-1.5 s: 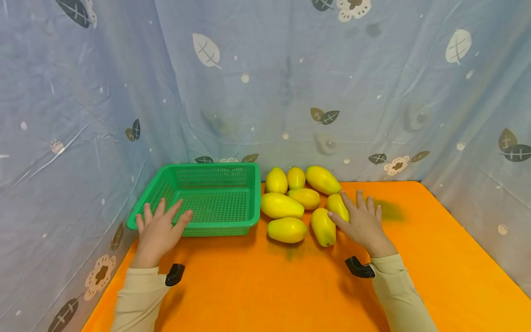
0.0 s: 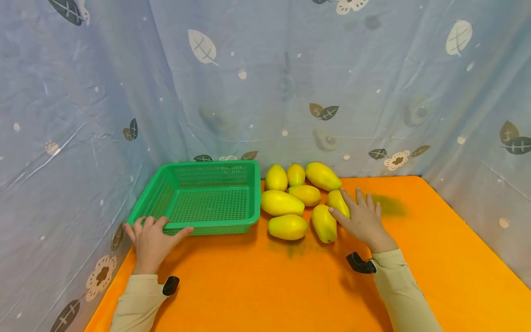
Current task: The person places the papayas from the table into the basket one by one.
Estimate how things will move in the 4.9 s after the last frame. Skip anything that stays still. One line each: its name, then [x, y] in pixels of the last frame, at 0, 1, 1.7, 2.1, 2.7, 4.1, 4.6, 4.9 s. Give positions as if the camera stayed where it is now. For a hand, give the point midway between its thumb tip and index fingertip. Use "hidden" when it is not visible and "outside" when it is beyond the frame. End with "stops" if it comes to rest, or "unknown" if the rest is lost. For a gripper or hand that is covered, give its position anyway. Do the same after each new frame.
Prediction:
small yellow papaya: [338, 203] [337, 206] [328, 177] [232, 183] [209, 214] [230, 201] stops
right hand: [338, 198] [345, 200] [337, 169] [238, 174] [215, 206] [351, 176] [328, 195] [321, 208]

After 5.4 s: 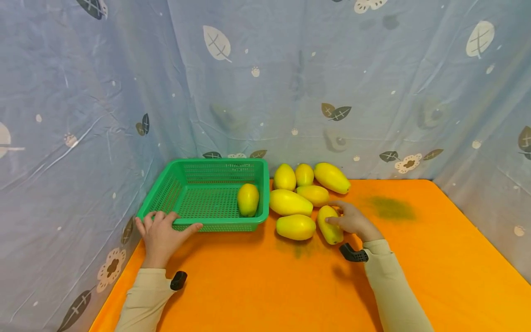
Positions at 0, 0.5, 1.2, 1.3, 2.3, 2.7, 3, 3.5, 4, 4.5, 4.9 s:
yellow papaya: [330, 225] [333, 218] [258, 177] [238, 182] [216, 206] stops
right hand: [328, 213] [333, 206] [262, 163] [242, 168] [221, 206] [231, 185] [285, 164] [342, 177] [338, 184] [330, 182] [320, 186]

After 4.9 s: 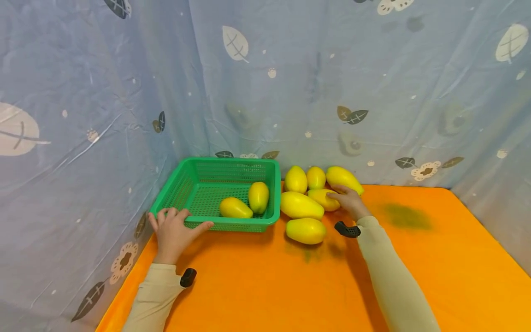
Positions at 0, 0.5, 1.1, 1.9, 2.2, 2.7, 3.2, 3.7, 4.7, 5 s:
golden yellow papaya: [324, 200] [325, 199] [297, 173] [240, 209] stops
right hand: [332, 190] [331, 189] [303, 165] [242, 204] [240, 209] [271, 182] [340, 179] [339, 187] [311, 203] [311, 204]

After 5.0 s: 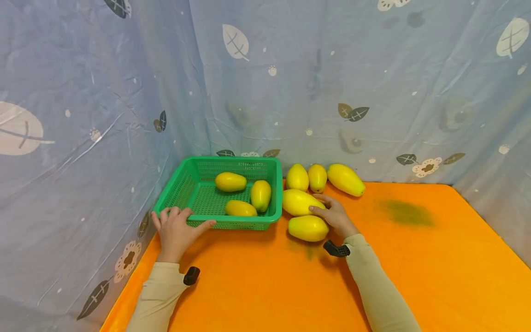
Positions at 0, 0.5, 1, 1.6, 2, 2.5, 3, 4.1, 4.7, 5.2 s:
long yellow papaya: [304, 204] [306, 200] [263, 161] [235, 193] [228, 197] stops
plump yellow papaya: [309, 228] [309, 228] [309, 228] [309, 228] [309, 228] [309, 228] [309, 228] [309, 228] [306, 229] [311, 196]
right hand: [313, 202] [318, 196] [275, 158] [244, 187] [246, 187] [307, 163] [349, 184] [312, 213] [308, 221] [316, 186]

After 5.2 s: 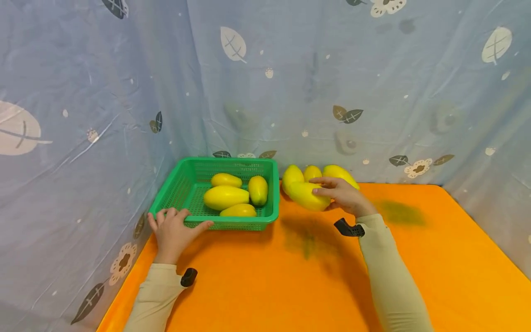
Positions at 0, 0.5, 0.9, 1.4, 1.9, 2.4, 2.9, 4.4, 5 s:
plump yellow papaya: [309, 196] [253, 187] [245, 195] [250, 194] stops
long yellow papaya: [341, 178] [341, 178] [341, 178] [341, 178] [341, 178] [341, 178] [341, 178] [341, 180] [334, 161]
right hand: [313, 186] [253, 179] [243, 187] [248, 183] [282, 168] [344, 171] [367, 181] [352, 180] [345, 159]

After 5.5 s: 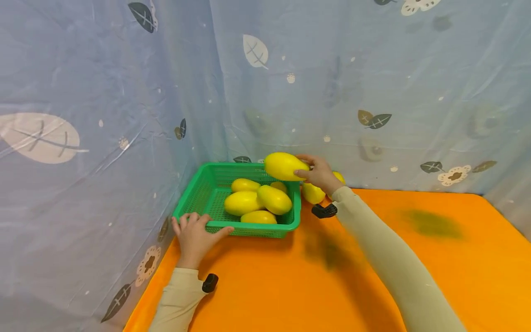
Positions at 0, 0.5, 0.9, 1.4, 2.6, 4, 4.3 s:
long yellow papaya: [287, 167] [268, 179] [260, 180] stops
small yellow papaya: [337, 180] [337, 180] [337, 180] [337, 180] [337, 180] [325, 161] [267, 175]
right hand: [297, 164] [280, 173] [295, 169] [358, 174] [360, 191] [331, 154] [272, 168]

